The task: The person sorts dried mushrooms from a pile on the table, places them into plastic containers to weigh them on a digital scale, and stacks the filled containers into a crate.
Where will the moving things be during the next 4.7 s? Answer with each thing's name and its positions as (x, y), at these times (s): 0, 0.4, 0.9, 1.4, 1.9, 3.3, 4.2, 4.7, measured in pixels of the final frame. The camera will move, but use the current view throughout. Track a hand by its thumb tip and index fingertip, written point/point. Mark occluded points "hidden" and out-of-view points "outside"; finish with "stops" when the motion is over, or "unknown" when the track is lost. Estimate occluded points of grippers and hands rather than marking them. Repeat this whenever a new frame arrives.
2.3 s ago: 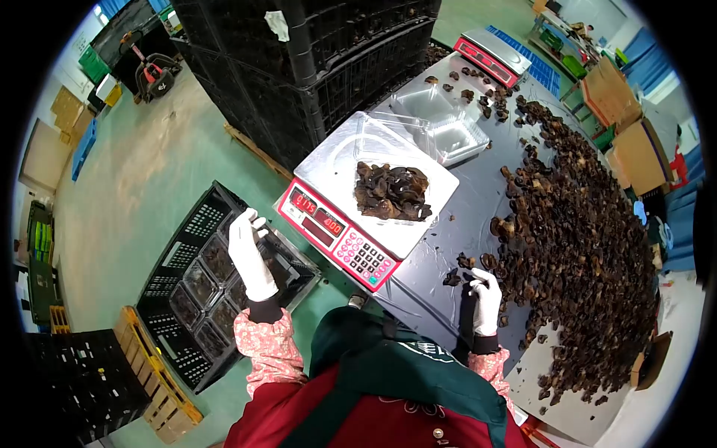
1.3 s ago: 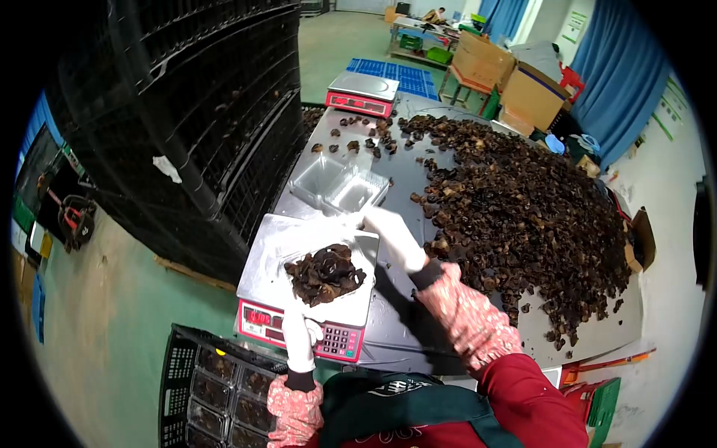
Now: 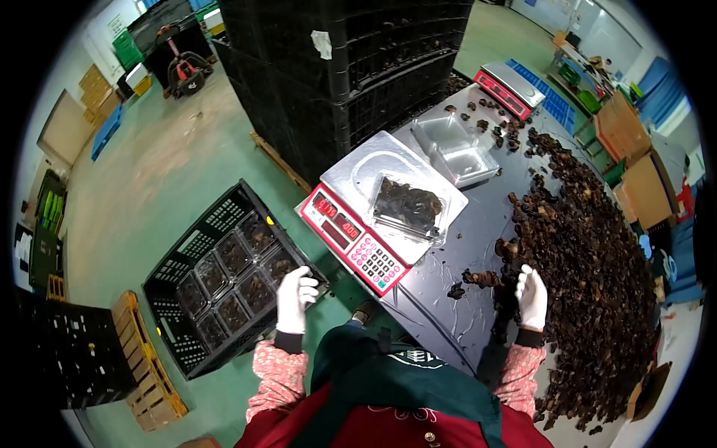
clear plastic clamshell container: (408, 207) (404, 209) (255, 296) (218, 293) (244, 239) (252, 228) stops
left hand: (296, 274)/(306, 270) (376, 257)/(385, 252) (243, 297)/(252, 282) (210, 297)/(216, 292) (242, 244)/(237, 244) (236, 250)/(239, 247) (249, 278)/(254, 271) (256, 282)/(265, 275)
right hand: (536, 271)/(525, 267) (418, 180)/(424, 172) (262, 301)/(267, 273) (236, 302)/(242, 295) (235, 310)/(239, 309) (237, 312)/(242, 312) (261, 318)/(268, 318) (245, 314)/(250, 306)

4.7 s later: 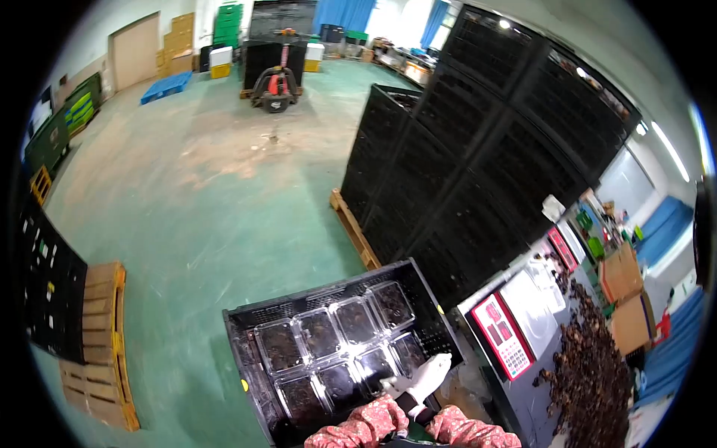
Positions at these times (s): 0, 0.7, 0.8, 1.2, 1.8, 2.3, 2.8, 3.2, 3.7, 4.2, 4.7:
clear plastic clamshell container: hidden hidden hidden hidden (542, 287) (548, 302) (531, 315) stops
small handful of dried mushrooms: hidden hidden hidden hidden hidden hidden hidden (556, 364) (551, 361) (541, 317) (531, 316)
handful of dried mushrooms: hidden hidden hidden hidden hidden hidden hidden hidden (562, 392) (570, 367) (558, 352)
left hand: (448, 362)/(448, 357) (553, 335)/(552, 330) (564, 322)/(560, 320) (551, 308)/(547, 306) (558, 289)/(557, 285) (560, 308)/(563, 307) (568, 359)/(573, 356) (561, 374)/(564, 366) (559, 365)/(561, 363) (549, 321)/(551, 317) (535, 325)/(544, 310)
right hand: (403, 390)/(400, 382) (524, 418)/(520, 416) (531, 419)/(528, 417) (551, 426)/(549, 424) (544, 427)/(545, 424) (565, 387)/(578, 382) (560, 389)/(563, 383) (569, 401)/(574, 395) (570, 389)/(572, 388) (579, 364)/(581, 357) (559, 332)/(563, 317)

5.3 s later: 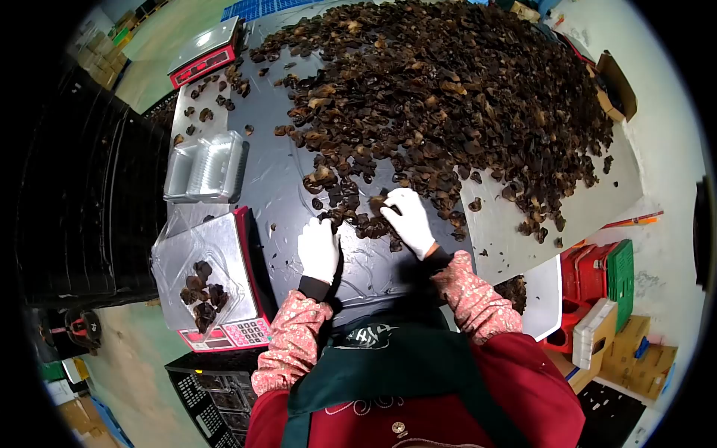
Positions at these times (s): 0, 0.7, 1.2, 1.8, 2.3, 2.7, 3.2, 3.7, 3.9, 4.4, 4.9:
handful of dried mushrooms: hidden (335, 223) (322, 244) (318, 249) (318, 249) (318, 249) (318, 249) hidden hidden hidden hidden
handful of dried mushrooms: hidden hidden hidden (374, 233) (380, 224) (368, 224) (190, 322) (184, 318) hidden hidden hidden
handful of dried mushrooms: hidden hidden (438, 216) (413, 223) (438, 231) (395, 207) (399, 198) (162, 300) (187, 316) hidden hidden
left hand: (335, 234)/(328, 225) (340, 224)/(333, 217) (312, 229)/(324, 221) (377, 238)/(370, 230) (387, 231)/(374, 221) (371, 232)/(366, 226) (197, 326)/(192, 317) (194, 321)/(155, 314) (200, 379)/(177, 371) outside outside
right hand: (383, 210)/(387, 203) (366, 238)/(360, 212) (435, 209)/(433, 193) (409, 232)/(415, 210) (433, 221)/(429, 217) (403, 212)/(389, 192) (400, 202)/(399, 194) (164, 308)/(159, 297) (193, 325)/(181, 309) (181, 329)/(160, 318) (238, 407)/(222, 402)

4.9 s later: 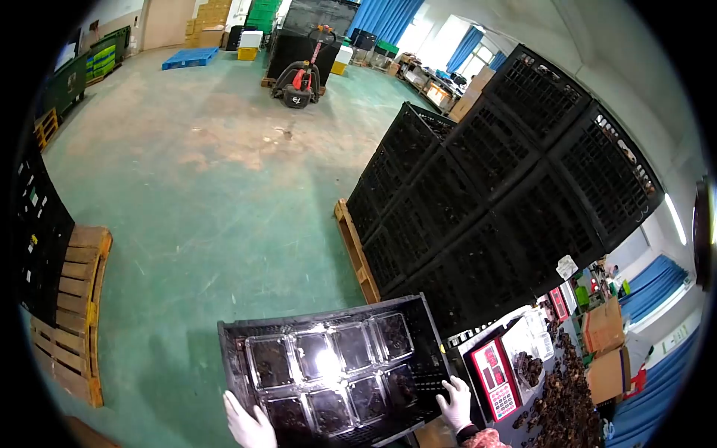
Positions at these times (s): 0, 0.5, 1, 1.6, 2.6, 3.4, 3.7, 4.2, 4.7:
handful of dried mushrooms: hidden hidden hidden hidden hidden (520, 426) (517, 422) (526, 418) (530, 412)
handful of dried mushrooms: hidden hidden hidden hidden hidden outside (526, 444) (533, 419) (536, 426)
left hand: (257, 411)/(227, 393) (258, 405)/(231, 391) (260, 406)/(232, 392) (261, 407)/(233, 391) (353, 399)/(348, 383) (519, 430)/(523, 422) (518, 424)/(519, 420) (524, 420)/(529, 412) (530, 413)/(532, 409)
right hand: (438, 398)/(445, 383) (419, 399)/(426, 388) (421, 399)/(424, 394) (421, 398)/(424, 395) (443, 410)/(445, 402) outside (527, 447)/(529, 445) (532, 423)/(534, 418) (539, 423)/(537, 422)

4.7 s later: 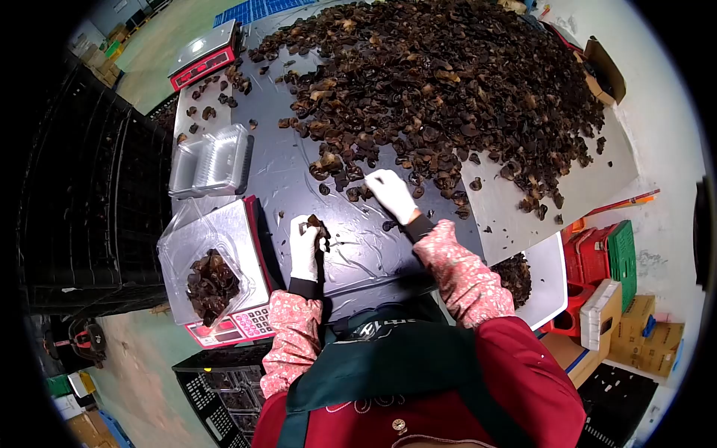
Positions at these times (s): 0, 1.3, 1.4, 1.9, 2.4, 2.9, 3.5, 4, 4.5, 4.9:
few dried mushroom pieces: hidden hidden hidden hidden hidden hidden (192, 280) (288, 268) (338, 237) (384, 230)
left hand: (316, 228)/(312, 218) (215, 298)/(186, 279) (213, 294)/(181, 277) (252, 297)/(246, 281) (346, 295)/(343, 282) (214, 345)/(214, 336) (174, 334)/(167, 326) (289, 305)/(269, 285) (308, 273)/(315, 255) (327, 249)/(339, 247)
right hand: (361, 184)/(361, 182) (222, 300)/(201, 275) (221, 294)/(202, 267) (439, 220)/(437, 214) (373, 228)/(365, 218) (274, 248)/(263, 235) (199, 282)/(191, 282) (285, 263)/(280, 260) (342, 237)/(337, 235) (389, 228)/(389, 229)

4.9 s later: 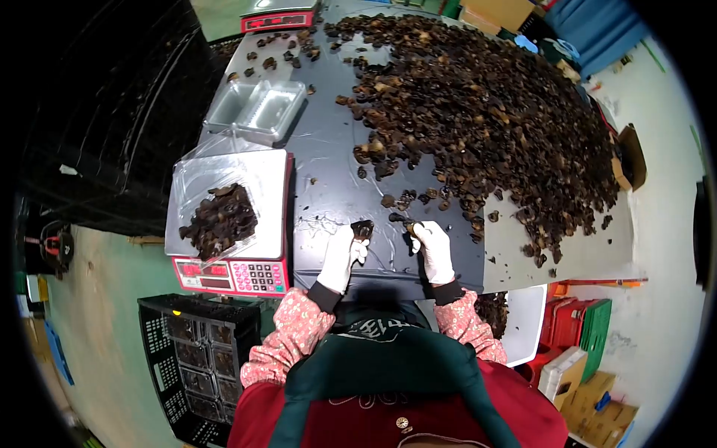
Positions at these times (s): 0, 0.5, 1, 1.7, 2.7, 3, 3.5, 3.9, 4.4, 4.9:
clear plastic clamshell container: (218, 207) (218, 207) (218, 207) (218, 207) (231, 214) (229, 217) (231, 220) (232, 226) (198, 379) hidden
left hand: (352, 227)/(363, 230) (369, 245)/(382, 239) (178, 293)/(184, 279) (172, 256)/(170, 245) (200, 258)/(197, 243) (199, 262)/(196, 243) (208, 364)/(211, 354) (231, 297)/(228, 278) (186, 394)/(189, 390) (134, 305)/(129, 297)
right hand: (416, 227)/(414, 228) (431, 213)/(432, 210) (433, 210)/(433, 212) (310, 174)/(312, 156) (261, 215)/(266, 230) (262, 228)/(263, 239) (362, 182)/(354, 193) (208, 212)/(215, 196) (250, 313)/(244, 305) (318, 264)/(316, 262)

